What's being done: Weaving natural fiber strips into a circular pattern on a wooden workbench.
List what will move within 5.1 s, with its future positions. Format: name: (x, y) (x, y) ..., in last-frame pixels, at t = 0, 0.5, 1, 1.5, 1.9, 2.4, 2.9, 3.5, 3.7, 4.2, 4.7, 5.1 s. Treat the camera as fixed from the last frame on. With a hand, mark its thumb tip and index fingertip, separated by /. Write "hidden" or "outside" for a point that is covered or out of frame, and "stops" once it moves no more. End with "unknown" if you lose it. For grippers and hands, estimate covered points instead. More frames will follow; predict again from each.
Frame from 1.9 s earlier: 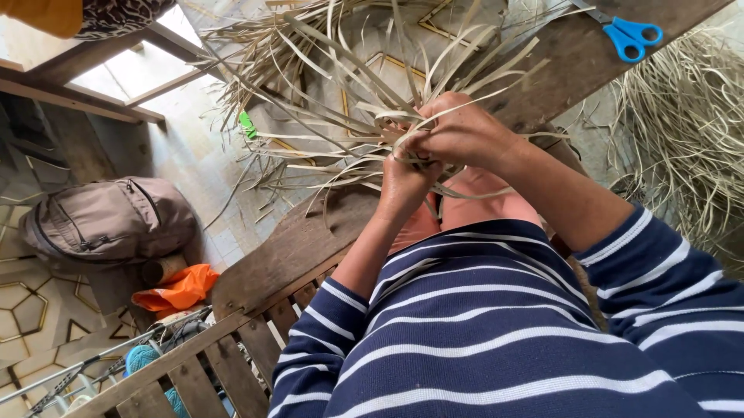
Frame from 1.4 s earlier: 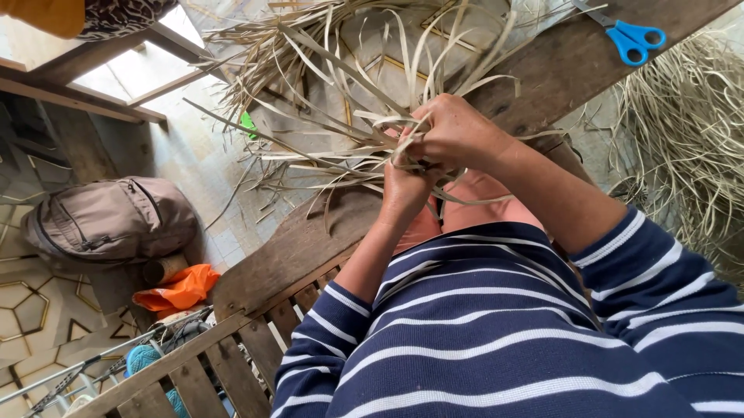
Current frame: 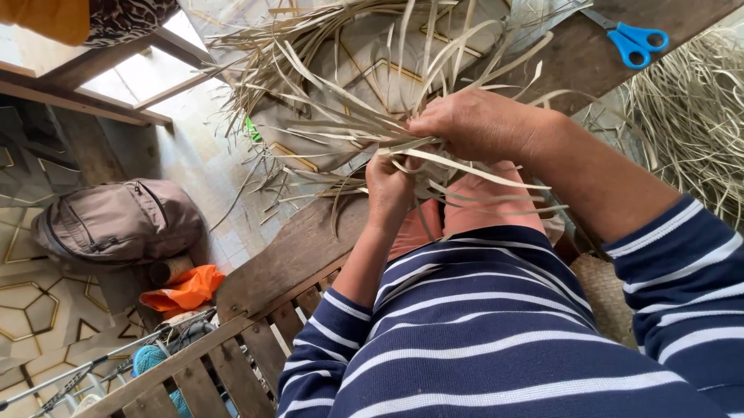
woven straw piece with loose radiating strips: (412, 146) (418, 151) (418, 155) (416, 160) (416, 157) (433, 159) (432, 157) (434, 152) (436, 150) (441, 158) (438, 182) (429, 176)
left hand: (426, 149)/(419, 150) (431, 154)/(421, 150) (450, 174)/(436, 150) (451, 184)/(441, 164) (454, 183)/(441, 165) (441, 166)/(443, 152) (431, 163)/(430, 153) (432, 148)/(424, 140) (441, 144)/(432, 138) (445, 156)/(440, 143) (281, 111)/(310, 106) (437, 183)/(424, 180)
right hand: (442, 144)/(420, 139) (447, 149)/(442, 144) (426, 129)/(432, 143) (414, 135)/(427, 151) (425, 136)/(429, 152) (480, 159)/(470, 162) (458, 165)/(477, 169) (649, 212)/(601, 195) (504, 336)/(436, 276) (458, 183)/(473, 160) (468, 200)/(475, 203) (457, 208)/(465, 208)

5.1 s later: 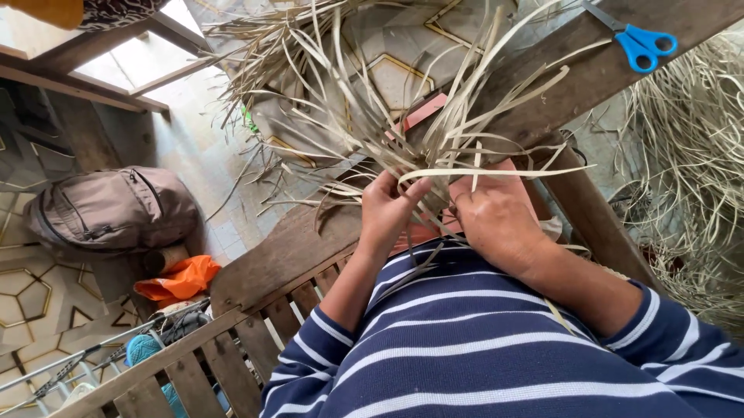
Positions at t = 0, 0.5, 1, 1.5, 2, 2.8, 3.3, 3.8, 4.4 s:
woven straw piece with loose radiating strips: (428, 176) (429, 154) (427, 154) (435, 162) (432, 161) (433, 145) (427, 151) (424, 158) (427, 162)
left hand: (435, 184)/(422, 181) (444, 154)/(441, 151) (448, 149)/(444, 155) (422, 184)/(423, 177) (415, 185)/(412, 183) (439, 160)/(436, 158) (436, 168)/(434, 166) (449, 179)/(441, 174) (422, 199)/(426, 194)
right hand: (455, 210)/(464, 210) (465, 177)/(463, 166) (444, 164)/(442, 144) (464, 159)/(464, 158) (457, 162)/(455, 161) (455, 134)/(444, 131) (421, 186)/(436, 188) (441, 162)/(438, 151) (442, 182)/(439, 176)

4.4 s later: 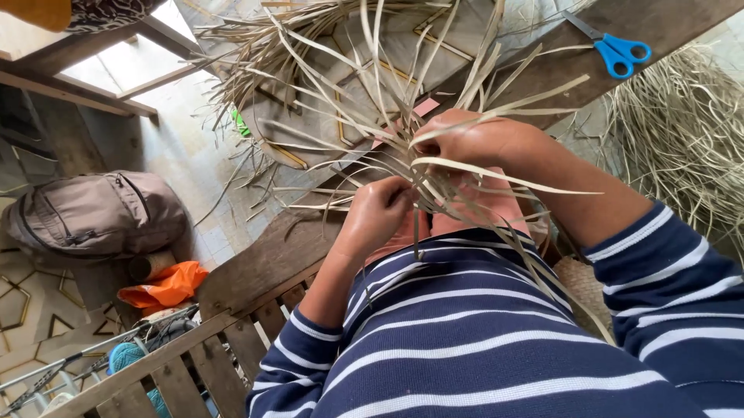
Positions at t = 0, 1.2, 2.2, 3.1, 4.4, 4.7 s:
woven straw piece with loose radiating strips: (418, 160) (425, 160) (421, 155) (430, 177) stops
left hand: (414, 197)/(418, 193) (408, 177)/(413, 172) (418, 169)/(420, 176) (420, 184)/(418, 184) (416, 196)/(413, 198) (418, 191)/(415, 195)
right hand: (434, 180)/(430, 174) (437, 166)/(455, 167) (407, 140)/(409, 131) (450, 202)/(461, 205) (461, 200)/(458, 186) (456, 194)/(454, 177)

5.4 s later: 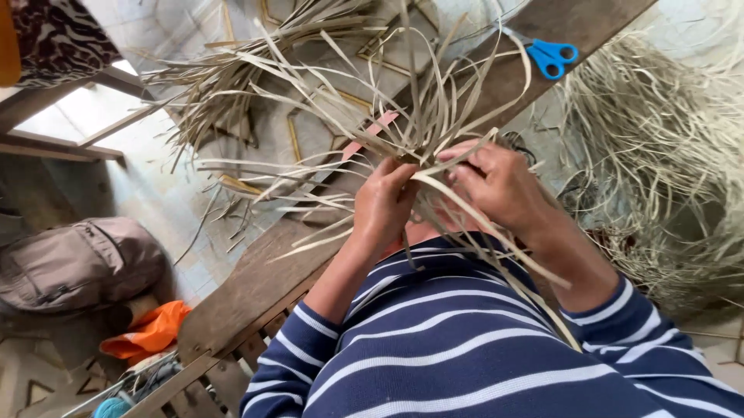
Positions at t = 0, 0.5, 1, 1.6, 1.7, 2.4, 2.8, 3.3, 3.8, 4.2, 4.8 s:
woven straw piece with loose radiating strips: (423, 168) (409, 173) (399, 172) (393, 169) (395, 170) (392, 179) (390, 177) (391, 176) (398, 169) (390, 166) (388, 169)
left hand: (421, 184)/(419, 172) (410, 189)/(400, 193) (397, 197)/(395, 193) (395, 197)/(395, 191) (399, 200)/(401, 194) (398, 211)/(402, 205) (400, 205)/(401, 203) (407, 205)/(406, 205) (406, 197)/(407, 189) (401, 196)/(403, 190) (373, 185)/(377, 189)
right hand: (453, 167)/(446, 155) (424, 181)/(420, 171) (417, 178)/(419, 154) (431, 178)/(436, 168) (413, 190)/(415, 179) (394, 200)/(395, 199) (401, 192)/(392, 196) (398, 185)/(390, 187) (414, 218)/(405, 209) (410, 223)/(398, 215) (402, 194)/(407, 197)

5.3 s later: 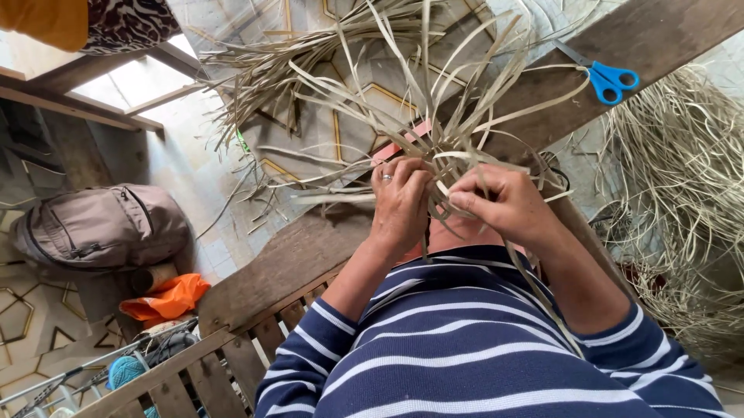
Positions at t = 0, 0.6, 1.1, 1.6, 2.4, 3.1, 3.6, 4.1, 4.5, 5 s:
woven straw piece with loose radiating strips: (442, 172) (435, 174) (427, 166) (423, 162) (418, 172) (401, 187) (387, 180) (386, 177) (388, 182) (398, 176)
left hand: (435, 182)/(434, 183) (433, 191)/(433, 191) (430, 187)/(423, 190) (426, 184)/(430, 172) (417, 183)/(421, 179) (401, 196)/(401, 192) (401, 196)/(389, 203) (401, 193)/(394, 200) (393, 195)/(394, 191) (396, 200)/(390, 198)
right hand: (449, 195)/(448, 193) (433, 177)/(432, 167) (435, 186)/(422, 171) (431, 211)/(442, 201) (417, 196)/(427, 155) (412, 211)/(414, 212) (383, 199)/(384, 199) (387, 189)/(394, 188) (398, 217)/(409, 213) (421, 201)/(433, 196)

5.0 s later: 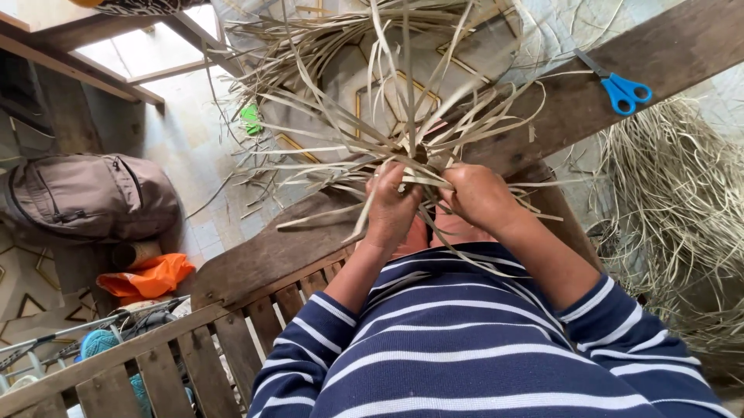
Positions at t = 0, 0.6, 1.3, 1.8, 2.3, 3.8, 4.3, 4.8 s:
woven straw piece with loose radiating strips: (421, 163) (416, 164) (410, 162) (418, 163) (423, 161) (422, 154) (433, 157) (435, 155)
left hand: (418, 185)/(413, 182) (427, 185)/(421, 184) (432, 179)/(425, 174) (420, 177)/(420, 173) (418, 169)/(421, 160) (428, 164)/(422, 164) (440, 165)/(429, 158) (449, 175)/(435, 173)
right hand: (438, 191)/(450, 187) (424, 166)/(435, 166) (434, 159)/(432, 158) (435, 191)/(443, 185) (450, 169)/(462, 155) unknown

